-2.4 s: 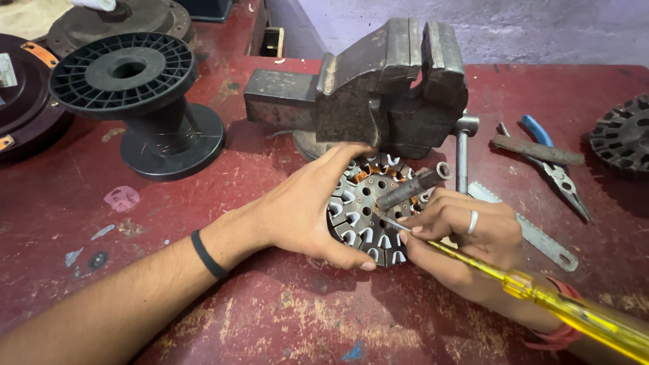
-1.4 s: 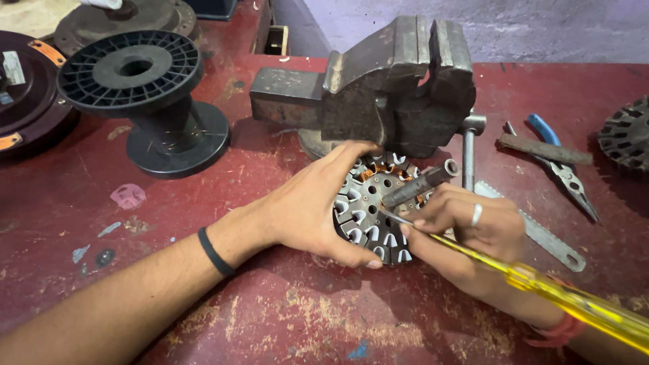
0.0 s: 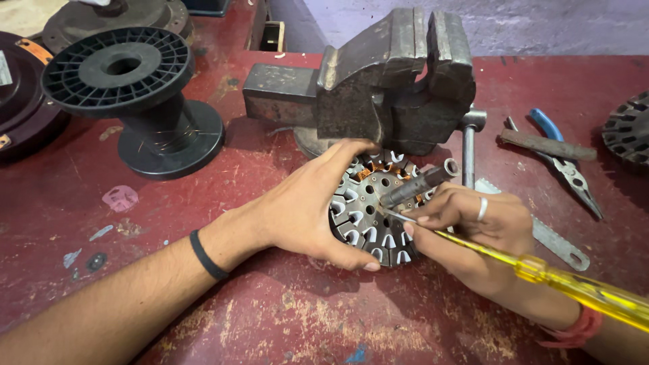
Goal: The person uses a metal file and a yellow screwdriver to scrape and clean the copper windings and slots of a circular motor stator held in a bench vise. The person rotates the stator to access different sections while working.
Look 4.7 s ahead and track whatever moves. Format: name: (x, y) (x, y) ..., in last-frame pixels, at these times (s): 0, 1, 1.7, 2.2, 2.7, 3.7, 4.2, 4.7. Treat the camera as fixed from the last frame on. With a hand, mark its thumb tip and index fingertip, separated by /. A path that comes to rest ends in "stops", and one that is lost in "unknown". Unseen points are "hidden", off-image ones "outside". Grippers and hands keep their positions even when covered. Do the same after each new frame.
yellow screwdriver: (530, 270) (576, 245) (561, 284) (536, 254) (538, 276) (525, 280) (536, 281) (525, 279)
left hand: (366, 266)/(372, 147) (364, 195)/(374, 134) (381, 250)/(387, 140) (362, 274)/(387, 144) (365, 270)/(384, 147) (366, 270)/(382, 150) (367, 270)/(383, 149) (374, 272)/(381, 148)
right hand: (412, 225)/(438, 234) (506, 207)/(531, 192) (439, 241)/(447, 231) (422, 233)/(425, 222) (415, 233)/(432, 233) (412, 234)/(429, 233) stops

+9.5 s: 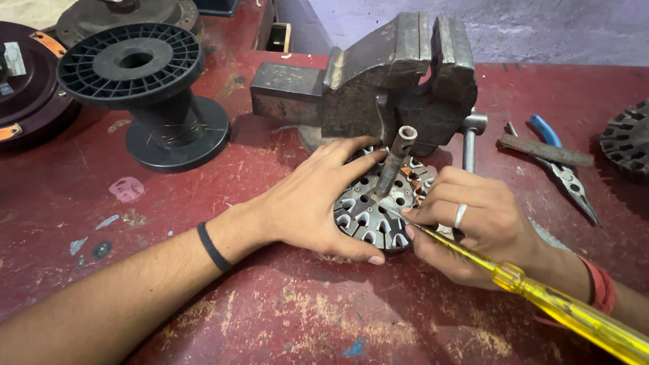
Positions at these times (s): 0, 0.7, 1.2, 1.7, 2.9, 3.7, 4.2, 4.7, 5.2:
yellow screwdriver: (508, 277) (489, 280) (500, 278) (495, 273) (495, 259) (505, 259) (510, 259) (503, 247) (517, 247)
right hand: (415, 231)/(414, 220) (405, 232)/(409, 223) (403, 226)/(412, 220) (401, 222)/(408, 215) (403, 218)/(408, 213) (407, 218)/(410, 216) (406, 217)/(411, 212) (406, 213)/(411, 213) (413, 214)/(420, 213)

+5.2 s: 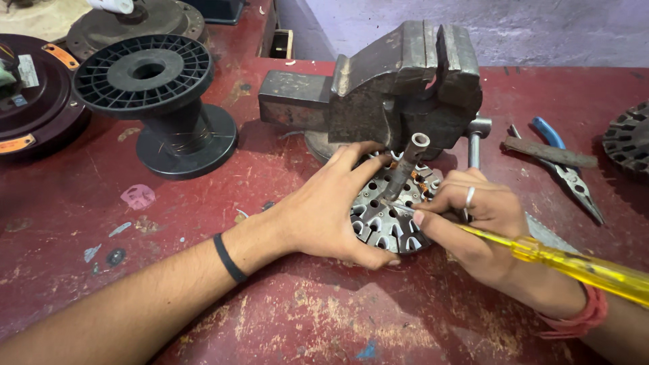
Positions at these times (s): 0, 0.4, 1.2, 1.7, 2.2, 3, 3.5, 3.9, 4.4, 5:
yellow screwdriver: (525, 248) (533, 238) (532, 224) (603, 208) (599, 177) (599, 276) (546, 255) (540, 250) (548, 254) (545, 261)
left hand: (383, 260)/(385, 157) (382, 261)/(384, 159) (382, 262)/(383, 156) (385, 265)/(383, 155) (390, 267)/(386, 150) (382, 261)/(395, 154) (389, 276)/(394, 160) (384, 269)/(390, 162) stops
right hand: (421, 217)/(428, 217) (421, 214)/(427, 215) (430, 217)/(433, 216) (477, 193)/(484, 203) (532, 169)/(531, 178) (469, 221)/(474, 226) (434, 227)/(434, 223) (431, 224)/(435, 221) (435, 230)/(437, 226) (425, 227)/(433, 226)

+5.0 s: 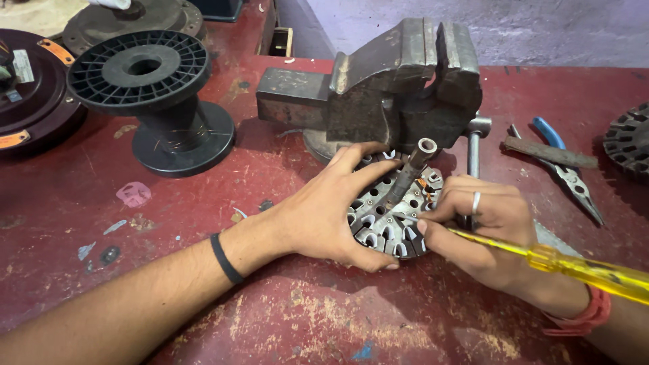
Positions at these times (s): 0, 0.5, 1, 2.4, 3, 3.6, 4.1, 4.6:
yellow screwdriver: (542, 259) (541, 256) (530, 253) (527, 242) (523, 245) (532, 239) (544, 251) (521, 257)

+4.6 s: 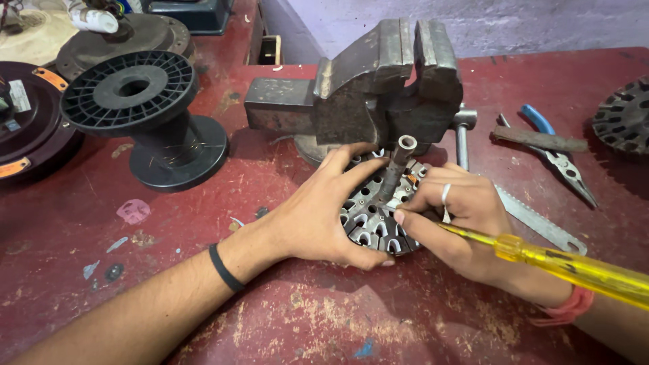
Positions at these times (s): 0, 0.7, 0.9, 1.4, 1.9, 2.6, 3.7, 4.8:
round motor stator with shaft and copper windings: (384, 203) (384, 203) (385, 202) (383, 202) (388, 203) (399, 200) (397, 201) (386, 199)
yellow screwdriver: (509, 247) (497, 243) (529, 248) (512, 242) (621, 242) (588, 105) (517, 121) (535, 133)
rusty flat metal file: (540, 140) (540, 140) (540, 140) (540, 140) (540, 140) (540, 140) (526, 138) (564, 154)
left hand: (379, 264)/(380, 157) (379, 263)/(381, 157) (379, 264)/(379, 158) (379, 264)/(379, 157) (379, 271)/(378, 159) (368, 227)/(371, 216) (345, 166)/(348, 119) (369, 201)/(373, 136)
right hand: (408, 220)/(422, 220) (401, 222)/(411, 221) (409, 220)/(421, 219) (404, 216)/(418, 216) (474, 186)/(476, 189) (549, 108)/(534, 112) (534, 140)/(538, 129) (547, 160)/(595, 110)

